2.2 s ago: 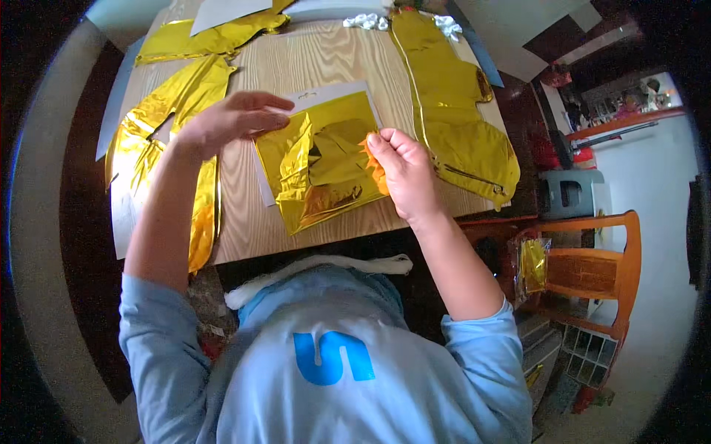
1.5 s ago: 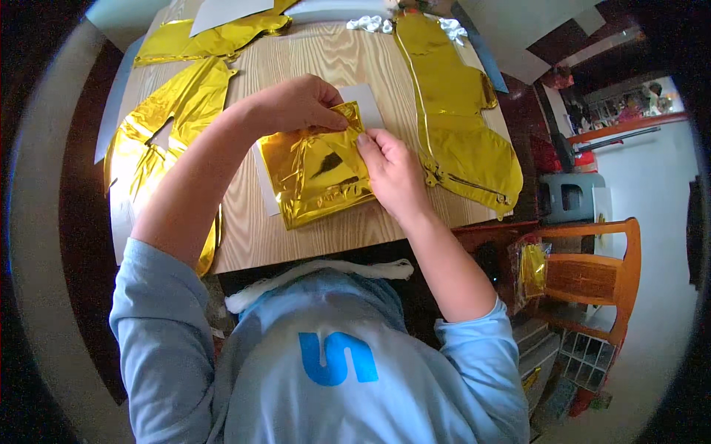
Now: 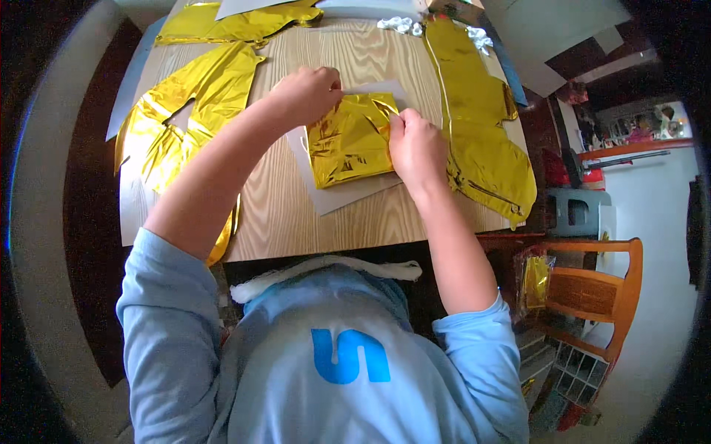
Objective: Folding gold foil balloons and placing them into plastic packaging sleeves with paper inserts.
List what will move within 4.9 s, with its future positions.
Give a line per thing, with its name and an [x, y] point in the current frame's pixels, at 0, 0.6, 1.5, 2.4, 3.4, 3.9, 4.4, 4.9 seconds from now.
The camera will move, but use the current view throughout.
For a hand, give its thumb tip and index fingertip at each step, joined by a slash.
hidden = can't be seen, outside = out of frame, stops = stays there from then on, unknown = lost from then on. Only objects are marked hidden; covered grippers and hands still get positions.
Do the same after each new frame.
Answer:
folded gold foil balloon: [351, 140] [361, 137] [321, 117] [356, 132] [308, 117] [347, 143] [345, 140] [345, 135]
left hand: [340, 94]/[329, 90] [366, 158]/[351, 105] [389, 152]/[381, 96] [369, 154]/[338, 101] [372, 144]/[365, 93] [331, 129]/[321, 103] [325, 197]/[346, 162] [322, 159]/[335, 144]
right hand: [393, 114]/[398, 123] [392, 117]/[402, 121] [386, 122]/[380, 96] [386, 119]/[379, 96] [362, 144]/[367, 96] [358, 138]/[366, 95] [363, 132]/[365, 97] [366, 123]/[363, 92]

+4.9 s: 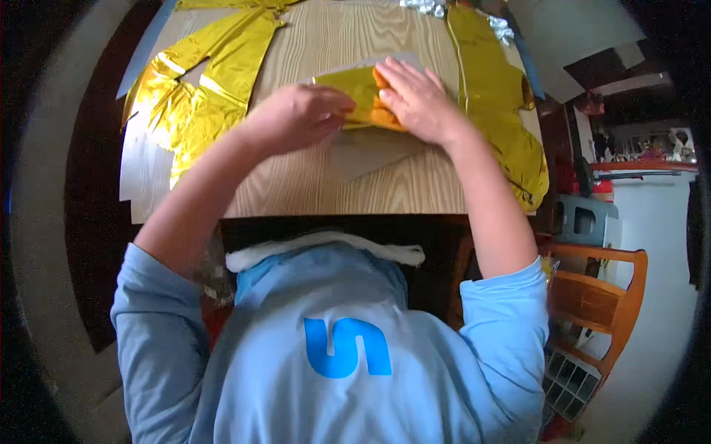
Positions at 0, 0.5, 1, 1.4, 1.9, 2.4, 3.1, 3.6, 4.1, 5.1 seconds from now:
folded gold foil balloon: [360, 100] [376, 99] [386, 88] [374, 88] [379, 92] [367, 112] [369, 111] [368, 108] [378, 100] [430, 213]
clear plastic sleeve with paper insert: [372, 144] [372, 144] [372, 144] [372, 144] [372, 144] [372, 144] [372, 144] [372, 144] [372, 144] [381, 112]
small white ribbon coil: hidden [333, 119] [331, 118] [380, 108] [379, 99] hidden hidden hidden hidden hidden
left hand: [335, 120]/[349, 106] [344, 84]/[341, 79] [350, 78]/[347, 72] [347, 76]/[340, 72] [347, 88]/[347, 81] [356, 157]/[357, 105] [355, 80]/[331, 60] [359, 97]/[354, 90] [353, 107]/[351, 86] [355, 168]/[355, 135]
right hand: [383, 91]/[382, 63] [423, 81]/[427, 75] [336, 130]/[344, 120] [380, 114]/[384, 107] [396, 121]/[391, 108] [378, 84]/[380, 56] [375, 92]/[380, 57] [375, 88]/[386, 51] [433, 64]/[429, 58] [475, 192]/[464, 195]

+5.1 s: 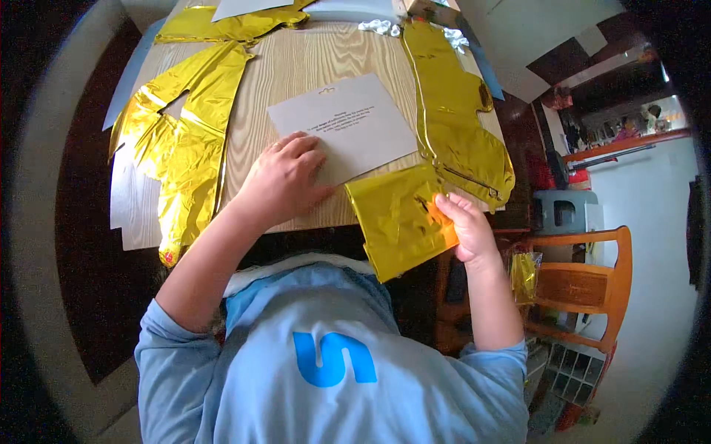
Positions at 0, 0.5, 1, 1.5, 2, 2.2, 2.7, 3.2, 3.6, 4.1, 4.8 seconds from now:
folded gold foil balloon: [400, 220] [359, 238] [372, 218] [366, 202] [373, 193] [373, 196] [360, 173] [351, 166] [338, 150] [331, 140] [328, 146]
clear plastic sleeve with paper insert: [342, 131] [349, 142] [343, 146] [341, 141] [339, 137] [339, 138] [330, 133] [328, 132] [326, 133] stops
left hand: [325, 186]/[323, 156] [311, 184]/[311, 173] [306, 186]/[307, 180] [316, 208]/[315, 186] [334, 248]/[328, 174] [329, 233]/[326, 169] [310, 202]/[315, 187] [306, 198]/[310, 183] [309, 198]/[311, 181] [311, 199]/[314, 187] [327, 193]/[319, 139]
right hand: [440, 195]/[430, 199] [393, 201]/[379, 210] [405, 190]/[398, 200] [398, 176]/[389, 185] [418, 201]/[406, 178] [410, 218]/[403, 201] [391, 190]/[382, 186] [378, 182]/[374, 187] [368, 163]/[362, 167] [351, 159]/[345, 174] [349, 125]/[352, 94]

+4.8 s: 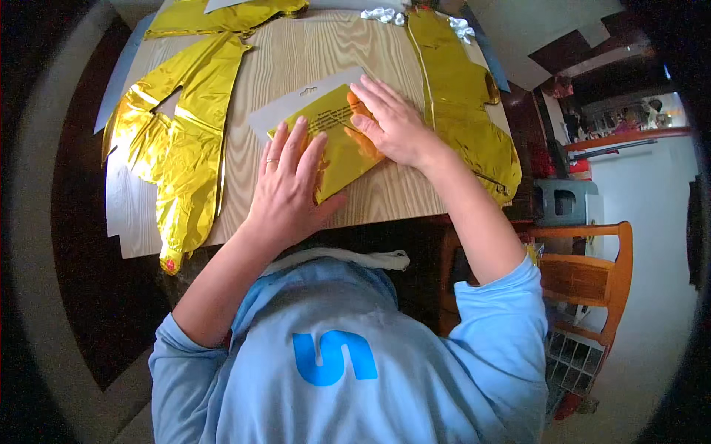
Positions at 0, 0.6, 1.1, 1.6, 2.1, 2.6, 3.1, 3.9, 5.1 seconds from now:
folded gold foil balloon: [331, 142] [330, 141] [329, 144] [327, 147] [327, 147] [327, 147] [327, 147] [325, 141] [314, 158]
clear plastic sleeve with paper insert: [327, 133] [329, 135] [332, 139] [331, 143] [331, 143] [331, 143] [331, 143] [325, 136] [320, 155]
thin white plastic straw: hidden hidden hidden hidden hidden hidden hidden [380, 144] [370, 155]
left hand: [332, 192]/[323, 136] [307, 193]/[311, 141] [302, 198]/[292, 132] [317, 204]/[305, 125] [267, 193]/[238, 130] [321, 218]/[318, 149] [320, 211]/[321, 160] [317, 192]/[319, 181] [349, 228]/[380, 203]
right hand: [354, 120]/[355, 86] [370, 132]/[376, 93] [389, 149]/[392, 106] [423, 113]/[417, 96] [417, 94]/[412, 87] [387, 26]/[392, 28] [380, 75]/[384, 72] [388, 175]/[402, 163] [400, 221]/[406, 209]

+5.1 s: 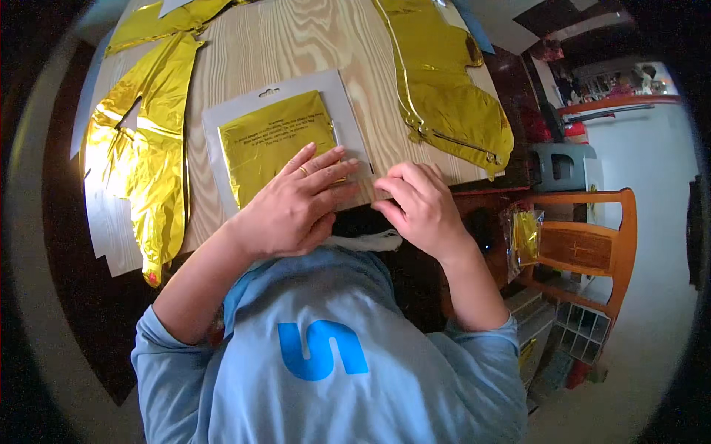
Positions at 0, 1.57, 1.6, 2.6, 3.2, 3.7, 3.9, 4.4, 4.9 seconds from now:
folded gold foil balloon: [278, 147] [289, 160] [289, 160] [289, 160] [302, 174] [299, 174] [301, 202] [432, 277] hidden
clear plastic sleeve with paper insert: [284, 142] [292, 153] [292, 153] [292, 153] [305, 167] [300, 165] [303, 193] [439, 269] hidden
thin white plastic straw: [338, 135] [349, 152] [349, 152] [349, 152] [363, 169] [359, 171] [361, 203] hidden hidden
left hand: [324, 217]/[355, 186] [189, 281]/[190, 278] [181, 289]/[182, 288] [186, 305]/[175, 296] [248, 230]/[240, 235] [271, 230]/[285, 197] [273, 244]/[282, 221] [348, 303]/[386, 297] [280, 274]/[296, 255]
right hand: [379, 203]/[385, 190] [367, 224]/[373, 217] [367, 225]/[372, 217] [361, 218]/[343, 184] [359, 209]/[374, 196] [365, 198]/[386, 166] [377, 229]/[385, 195] [482, 246]/[492, 242] [502, 170]/[500, 168]

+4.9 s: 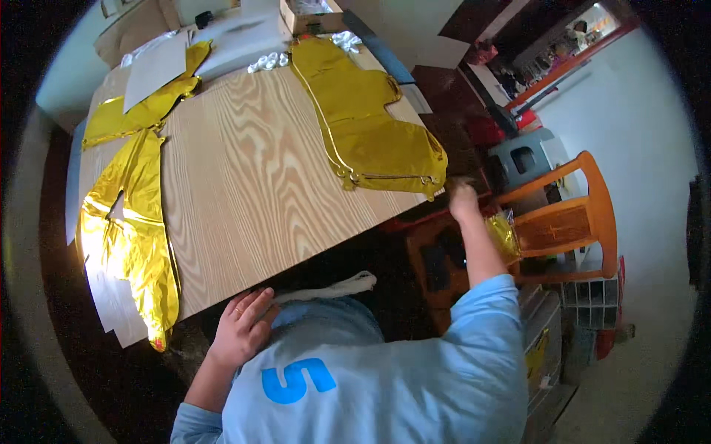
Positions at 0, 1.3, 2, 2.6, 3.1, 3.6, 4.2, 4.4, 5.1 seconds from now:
gold number 4 foil balloon: [133, 222] [133, 222] [124, 240] [123, 238] [125, 226] [120, 217] [115, 221] [122, 229] [124, 218]
left hand: [266, 328]/[275, 309] [221, 329]/[218, 315] [159, 327]/[158, 322] [128, 295]/[123, 284] [118, 272]/[83, 229] [105, 209]/[104, 209] [102, 219]/[101, 227] [116, 209]/[101, 204] [115, 195]/[109, 195]
right hand: [454, 186]/[452, 185] [464, 178]/[455, 174] [278, 229]/[273, 222] [180, 317]/[176, 303] [166, 239]/[157, 211] [152, 200]/[150, 176] [136, 201]/[135, 161] [137, 199]/[134, 170] [141, 218]/[132, 191]

